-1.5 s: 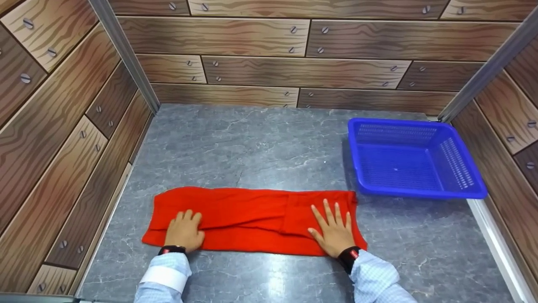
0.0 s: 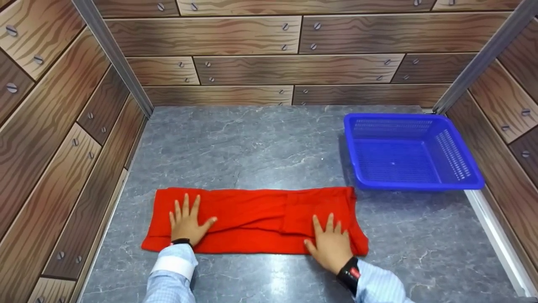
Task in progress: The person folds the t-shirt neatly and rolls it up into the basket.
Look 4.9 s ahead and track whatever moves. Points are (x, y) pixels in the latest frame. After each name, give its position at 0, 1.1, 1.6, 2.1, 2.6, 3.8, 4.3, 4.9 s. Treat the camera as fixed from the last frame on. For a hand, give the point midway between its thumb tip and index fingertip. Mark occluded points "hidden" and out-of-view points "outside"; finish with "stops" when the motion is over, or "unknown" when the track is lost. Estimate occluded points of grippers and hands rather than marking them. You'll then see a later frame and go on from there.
red t-shirt: (256, 221) (254, 200) (254, 196) (256, 194) (258, 194) (259, 192) (258, 187) (256, 184)
left hand: (215, 208) (217, 202) (234, 213) (238, 212) unknown
right hand: (315, 230) (311, 197) (286, 213) (282, 212) (290, 204) (246, 235) (246, 248) (255, 242)

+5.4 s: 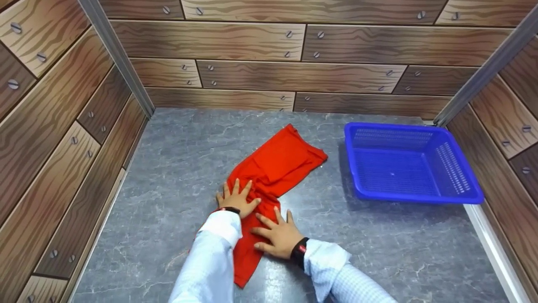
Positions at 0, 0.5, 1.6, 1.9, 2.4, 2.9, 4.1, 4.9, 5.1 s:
red t-shirt: (259, 189) (256, 192) (279, 189) (283, 187) (291, 188) stops
left hand: (264, 193) (260, 230) (292, 236) (297, 235) (308, 249) (298, 228) (277, 251) (269, 263) (268, 264)
right hand: (262, 236) (286, 206) (279, 203) (286, 199) (296, 196) (302, 210) (322, 254) (326, 256) (325, 262)

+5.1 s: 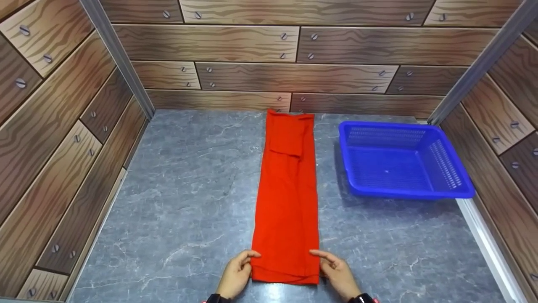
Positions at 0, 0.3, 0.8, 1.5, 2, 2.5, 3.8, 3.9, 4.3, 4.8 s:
red t-shirt: (288, 188) (288, 188) (288, 188) (287, 185) (289, 171) (289, 169) (285, 182) stops
left hand: (264, 259) (266, 257) (266, 257) (263, 243) (265, 199) (267, 208) (272, 216) (271, 213) (267, 210) (279, 225)
right hand: (320, 257) (317, 261) (315, 261) (323, 251) (325, 209) (320, 215) (319, 210) (319, 207) (322, 207) (307, 223)

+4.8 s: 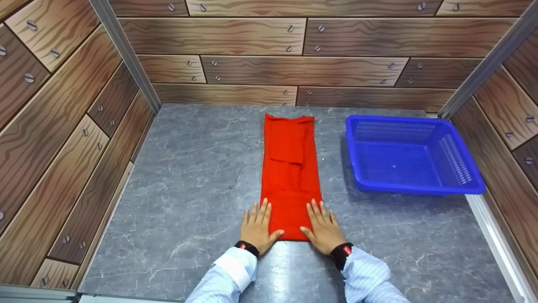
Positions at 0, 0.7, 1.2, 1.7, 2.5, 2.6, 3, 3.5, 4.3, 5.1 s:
red t-shirt: (291, 178) (291, 178) (290, 184) (289, 189) (290, 190) (291, 190) (291, 184) (290, 186) (290, 191) (290, 191)
left hand: (284, 219) (271, 222) (269, 234) (267, 227) (270, 228) (269, 227) (272, 208) (270, 202) (266, 203) (288, 209)
right hand: (312, 217) (325, 221) (328, 227) (328, 230) (328, 232) (329, 231) (330, 212) (325, 203) (326, 199) (312, 208)

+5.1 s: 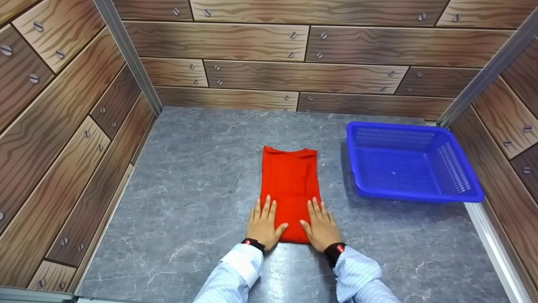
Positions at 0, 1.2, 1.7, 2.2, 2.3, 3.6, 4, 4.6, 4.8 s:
red t-shirt: (290, 196) (291, 214) (291, 225) (291, 216) (291, 215) (293, 215) (291, 215) (289, 222) (289, 222)
left hand: (288, 214) (273, 235) (269, 243) (271, 231) (271, 228) (270, 209) (269, 206) (268, 214) (263, 214)
right hand: (312, 213) (324, 231) (326, 240) (325, 233) (325, 231) (330, 216) (328, 215) (326, 222) (327, 222)

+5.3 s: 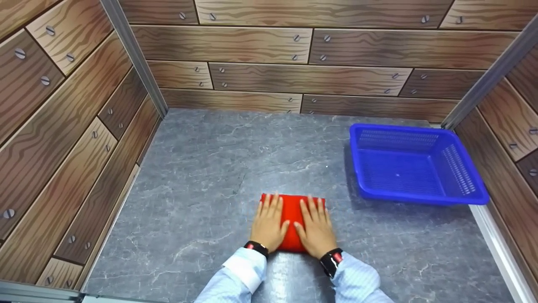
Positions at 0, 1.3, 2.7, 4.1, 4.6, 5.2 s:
red t-shirt: (292, 222) (292, 223) (313, 191) (386, 166) (396, 162) (397, 165)
left hand: (291, 211) (270, 221) (290, 190) (360, 169) (372, 164) (381, 164)
right hand: (307, 213) (326, 228) (349, 197) (421, 171) (432, 169) (436, 173)

